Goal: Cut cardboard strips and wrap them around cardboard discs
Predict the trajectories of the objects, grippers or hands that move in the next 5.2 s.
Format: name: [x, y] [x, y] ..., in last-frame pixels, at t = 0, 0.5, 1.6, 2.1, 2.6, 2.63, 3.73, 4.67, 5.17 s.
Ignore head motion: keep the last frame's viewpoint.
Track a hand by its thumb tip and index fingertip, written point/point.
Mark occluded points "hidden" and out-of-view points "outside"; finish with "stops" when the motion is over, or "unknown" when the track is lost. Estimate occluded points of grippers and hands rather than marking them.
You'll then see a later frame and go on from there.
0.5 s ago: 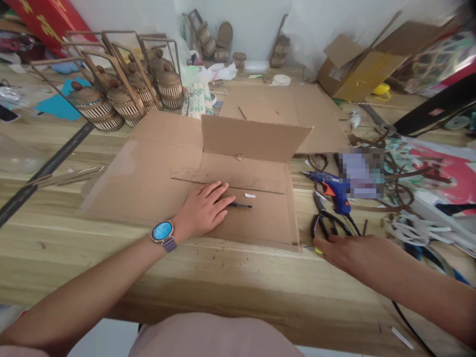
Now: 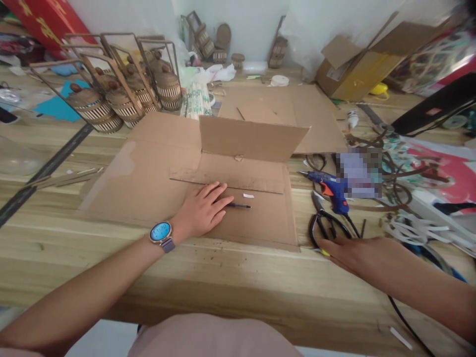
yellow and black utility knife: [326, 253] [308, 246] [225, 228] [224, 229] [223, 229] [223, 229] [222, 230] [245, 234] [279, 235]
left hand: [224, 210]/[232, 198] [224, 205]/[232, 197] [219, 204]/[224, 192] stops
right hand: [339, 250]/[321, 247] [309, 248]/[308, 246] [227, 232]/[234, 232] [228, 231]/[233, 232] [229, 230]/[233, 231] [230, 230]/[233, 231] [246, 228]/[239, 237] [263, 231]/[255, 236] unknown

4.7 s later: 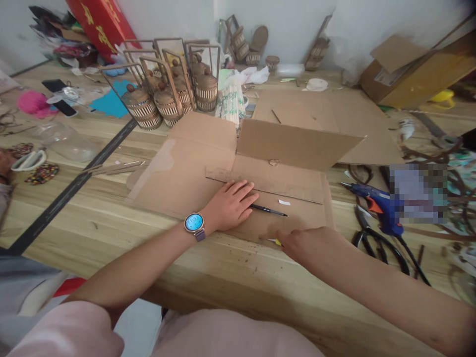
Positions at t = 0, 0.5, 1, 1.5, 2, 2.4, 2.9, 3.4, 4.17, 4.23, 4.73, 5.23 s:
yellow and black utility knife: [278, 242] [318, 249] [369, 257] [402, 260] [321, 219] [255, 237] [254, 237] [249, 237] [264, 242] [264, 242] [269, 244] [292, 241]
large flattened cardboard box with raised flap: [231, 178] [231, 179] [232, 179] [242, 182] [250, 186] stops

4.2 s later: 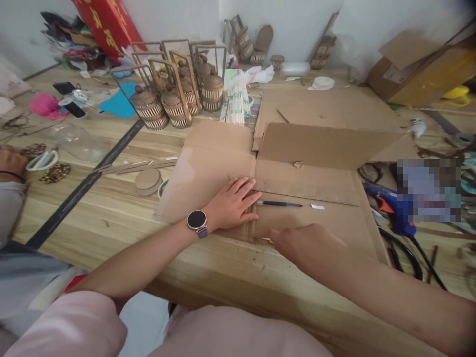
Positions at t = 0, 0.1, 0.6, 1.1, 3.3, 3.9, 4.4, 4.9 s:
yellow and black utility knife: [271, 241] [271, 241] [276, 243] [300, 240] [274, 243] [254, 240] [248, 239] [259, 242]
right hand: [299, 243]/[283, 246] [300, 243]/[284, 246] [308, 246]/[290, 247] [299, 241]/[299, 242] [278, 244]/[280, 244] [260, 242]/[258, 238] [278, 241]/[260, 241] [289, 241]/[273, 244]

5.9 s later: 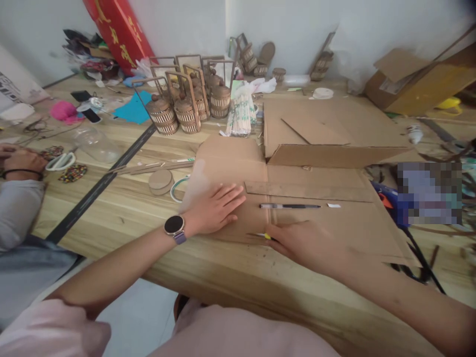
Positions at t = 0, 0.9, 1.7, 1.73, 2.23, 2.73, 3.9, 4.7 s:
yellow and black utility knife: [269, 237] [245, 236] [245, 236] [244, 236] [235, 236] [243, 236] [292, 237] [230, 234]
left hand: [239, 215]/[246, 198] [236, 216]/[242, 200] [236, 216]/[242, 200] [236, 216]/[242, 200] [236, 217]/[242, 201] [236, 219]/[243, 201] [225, 213]/[235, 202] [225, 213]/[236, 203]
right hand: [272, 240]/[274, 240] [252, 237]/[255, 239] [257, 236]/[255, 239] [258, 236]/[255, 240] [264, 245]/[248, 244] [273, 244]/[255, 240] [282, 238]/[287, 245] [237, 234]/[240, 238]

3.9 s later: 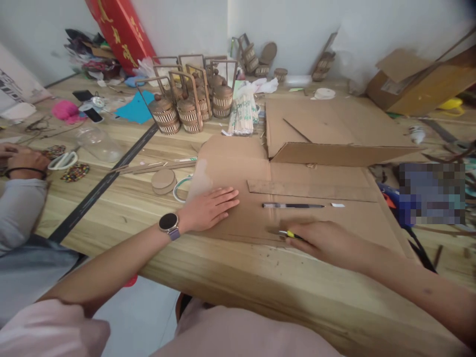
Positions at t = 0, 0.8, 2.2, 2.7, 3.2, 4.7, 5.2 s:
yellow and black utility knife: [295, 236] [233, 234] [230, 233] [251, 237] hidden [218, 231] [228, 233]
right hand: [286, 238]/[291, 244] [240, 234]/[243, 237] [252, 241]/[240, 238] [278, 242]/[262, 242] unknown

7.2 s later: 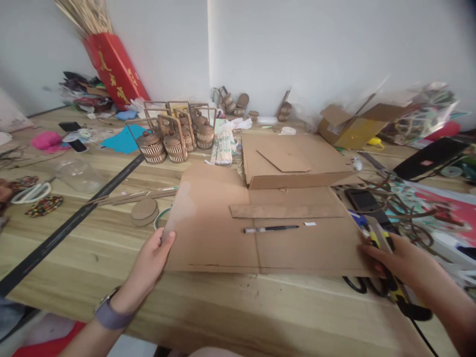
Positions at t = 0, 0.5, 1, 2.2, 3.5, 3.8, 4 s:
yellow and black utility knife: [392, 268] [387, 240] [383, 216] [317, 257] [225, 257] [219, 258] [220, 259]
large flattened cardboard box with raised flap: [252, 214] [257, 209] [261, 198] [262, 207] stops
left hand: [178, 229]/[178, 234] [159, 239]/[159, 239] [193, 213]/[192, 216] [196, 242]/[198, 231] [226, 240]/[232, 222] stops

